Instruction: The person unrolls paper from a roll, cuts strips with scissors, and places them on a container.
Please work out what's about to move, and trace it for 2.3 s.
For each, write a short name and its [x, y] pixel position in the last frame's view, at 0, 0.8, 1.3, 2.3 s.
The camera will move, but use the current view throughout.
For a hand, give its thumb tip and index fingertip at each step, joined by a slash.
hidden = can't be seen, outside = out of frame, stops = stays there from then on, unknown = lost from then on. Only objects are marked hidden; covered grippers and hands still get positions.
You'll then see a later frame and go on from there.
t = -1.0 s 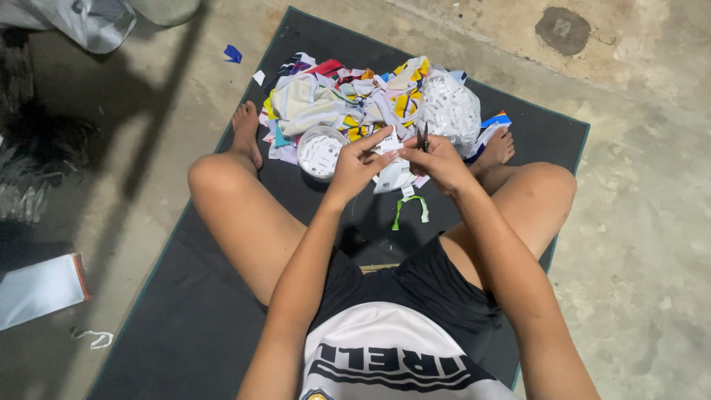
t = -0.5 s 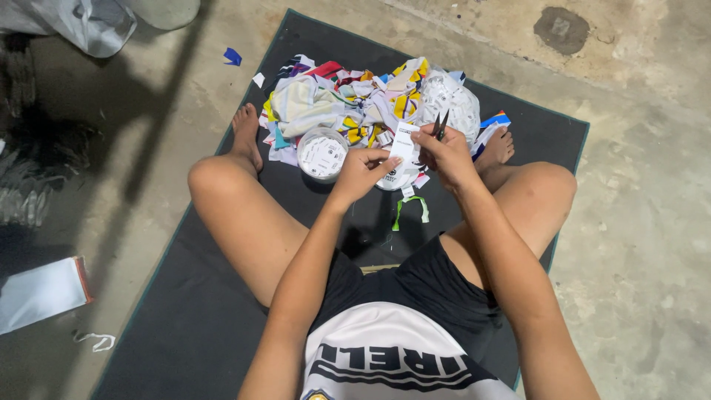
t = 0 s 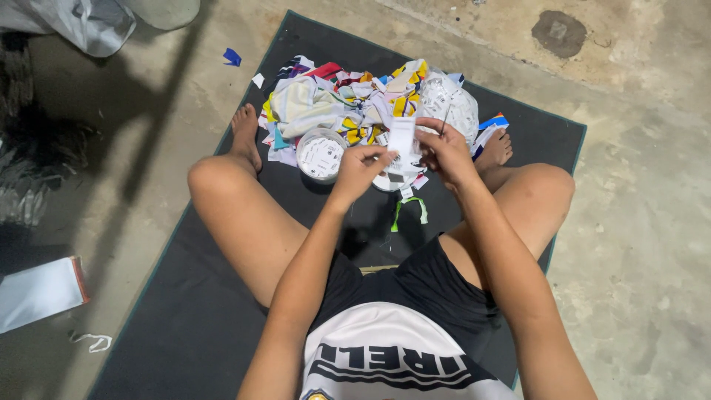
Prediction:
small black scissors: [443, 126] [448, 121] [457, 120] [456, 123]
short white label piece: hidden [388, 134] [339, 140] hidden
left hand: [395, 154]/[394, 152] [386, 146]/[385, 142] [341, 155]/[334, 150] [332, 177]/[317, 176]

